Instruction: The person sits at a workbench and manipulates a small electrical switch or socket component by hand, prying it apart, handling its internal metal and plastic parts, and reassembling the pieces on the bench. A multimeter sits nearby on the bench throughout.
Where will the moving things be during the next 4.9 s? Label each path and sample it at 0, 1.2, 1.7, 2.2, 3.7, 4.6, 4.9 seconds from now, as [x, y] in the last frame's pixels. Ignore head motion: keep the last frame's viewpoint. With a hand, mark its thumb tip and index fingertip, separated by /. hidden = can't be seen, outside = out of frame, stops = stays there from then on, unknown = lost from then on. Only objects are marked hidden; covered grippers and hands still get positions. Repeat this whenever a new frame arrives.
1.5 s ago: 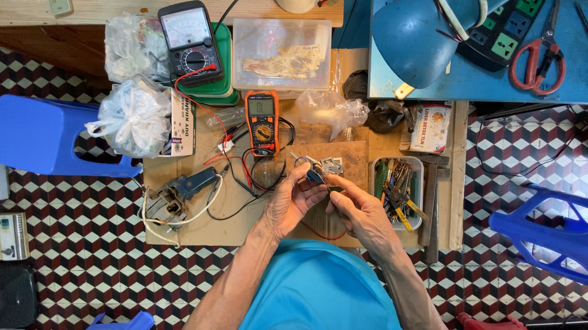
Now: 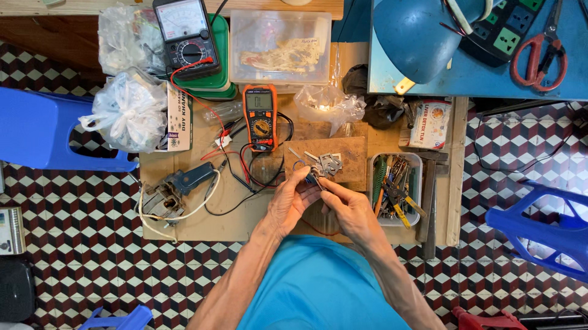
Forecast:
small electrical switch component: [311, 180] [311, 180] [312, 180] [311, 180] [307, 173] [311, 167] [318, 165]
orange-handled knife: [321, 185] hidden hidden hidden [351, 187] [339, 200] [344, 199]
left hand: [303, 170]/[313, 173] [305, 170]/[313, 174] [305, 172]/[313, 173] [304, 170]/[312, 172] [296, 165]/[310, 171] [311, 180]/[310, 157] [313, 177]/[311, 152]
right hand: [325, 194]/[320, 180] [327, 193]/[318, 183] [320, 190]/[317, 177] [318, 190]/[314, 176] [336, 180]/[336, 174] [328, 172]/[322, 174] [336, 171]/[328, 178]

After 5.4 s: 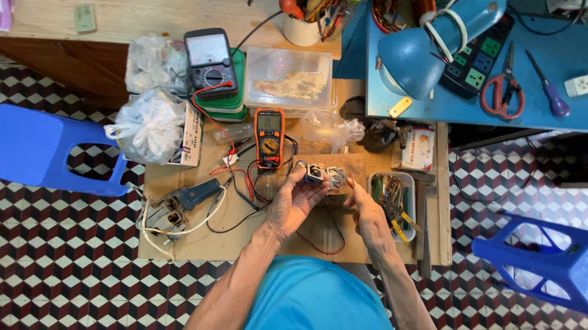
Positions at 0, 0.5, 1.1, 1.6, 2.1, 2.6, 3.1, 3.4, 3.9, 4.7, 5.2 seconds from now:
small electrical switch component: [314, 174] [311, 172] [320, 178] [322, 181] [323, 180] [321, 183] [324, 179] [319, 179] [316, 180] [319, 186] [312, 182]
orange-handled knife: [339, 203] [334, 187] [335, 194] [337, 197] [334, 195] [339, 198] [343, 202] [341, 204] hidden hidden hidden
left hand: [301, 170]/[317, 169] [297, 171]/[309, 170] [305, 176]/[319, 176] [307, 177]/[319, 180] [309, 171]/[327, 181] [309, 175]/[314, 172] [325, 187]/[320, 169] [323, 185]/[321, 169] [318, 181]/[319, 172] [311, 177]/[319, 181] [297, 174]/[307, 171]
right hand: [361, 189]/[350, 180] [340, 194]/[330, 174] [340, 203]/[334, 180] [342, 207]/[333, 186] [340, 208]/[334, 188] [342, 205]/[334, 189] [345, 194]/[337, 181] [343, 196]/[335, 182] [338, 202]/[326, 183] [336, 202]/[328, 187] [340, 188]/[336, 173]

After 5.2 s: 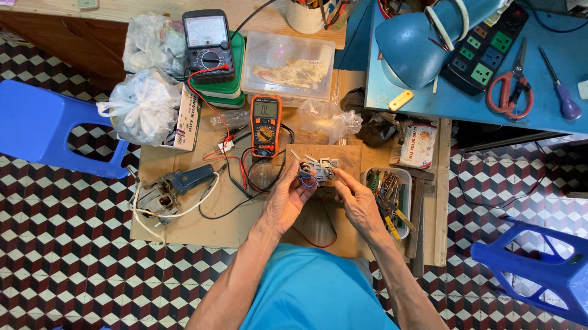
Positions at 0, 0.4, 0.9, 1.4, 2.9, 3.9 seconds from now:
small electrical switch component: [308, 174] [310, 172] [311, 179] [315, 186] [318, 191] [318, 190]
orange-handled knife: hidden hidden [322, 198] [335, 225] [341, 229] [338, 230]
left hand: [293, 165]/[304, 162] [293, 166]/[308, 161] [300, 171]/[311, 165] [305, 172]/[310, 171] [312, 173]/[317, 173] [312, 174]/[316, 174]
right hand: [336, 181]/[333, 167] [335, 196]/[328, 179] [323, 200]/[316, 181] [329, 197]/[320, 181] stops

